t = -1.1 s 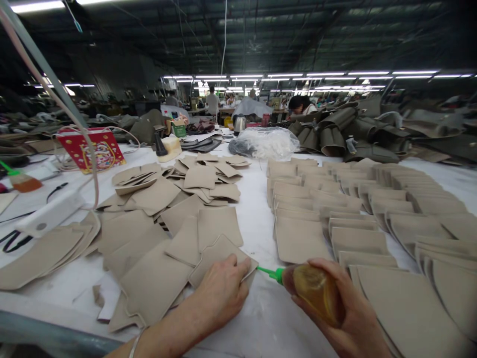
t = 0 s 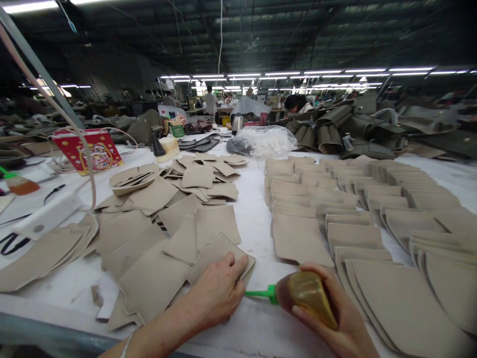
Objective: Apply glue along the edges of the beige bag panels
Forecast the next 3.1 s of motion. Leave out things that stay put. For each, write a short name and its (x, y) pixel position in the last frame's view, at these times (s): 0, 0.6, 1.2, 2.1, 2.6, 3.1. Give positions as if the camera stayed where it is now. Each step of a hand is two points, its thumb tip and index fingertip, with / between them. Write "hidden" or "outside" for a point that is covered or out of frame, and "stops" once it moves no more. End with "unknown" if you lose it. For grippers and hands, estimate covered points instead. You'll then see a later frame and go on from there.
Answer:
amber glue bottle with green nozzle: (304, 296) (304, 307) (305, 308) (303, 316) (313, 296) (312, 280)
right hand: (298, 292)/(306, 266) (298, 309)/(304, 278) (295, 318)/(304, 284) (299, 317)/(306, 282) (302, 309)/(311, 277) (303, 288)/(313, 261)

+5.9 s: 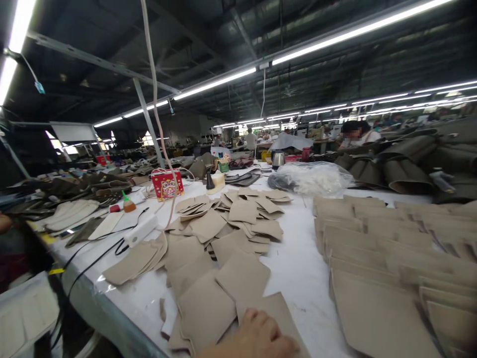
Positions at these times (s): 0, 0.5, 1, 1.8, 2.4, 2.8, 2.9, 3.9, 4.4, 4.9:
left hand: outside/(288, 356) outside/(294, 353) outside/(295, 346) (295, 334)/(309, 329) (297, 338)/(316, 335) (296, 340)/(315, 337) (296, 340)/(316, 337) (295, 340)/(309, 324) stops

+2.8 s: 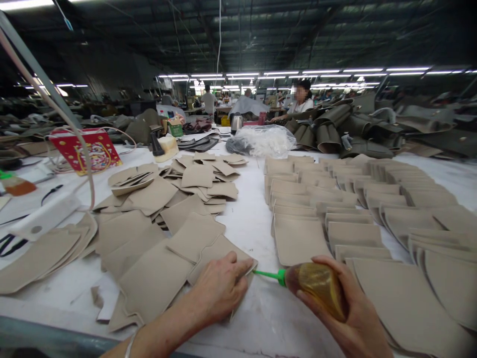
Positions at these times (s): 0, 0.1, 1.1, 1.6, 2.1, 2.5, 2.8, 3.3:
amber glue bottle with green nozzle: (315, 285) (314, 289) (304, 320) (306, 319) (309, 316) (307, 305) (309, 298) (314, 289)
left hand: (242, 275)/(258, 266) (242, 275)/(258, 266) (241, 275)/(254, 259) stops
right hand: (305, 284)/(314, 260) (305, 284)/(314, 261) (298, 319)/(306, 287) (301, 324)/(306, 288) (300, 323)/(306, 287) (299, 313)/(305, 279) (300, 299)/(308, 269) (302, 292)/(313, 266)

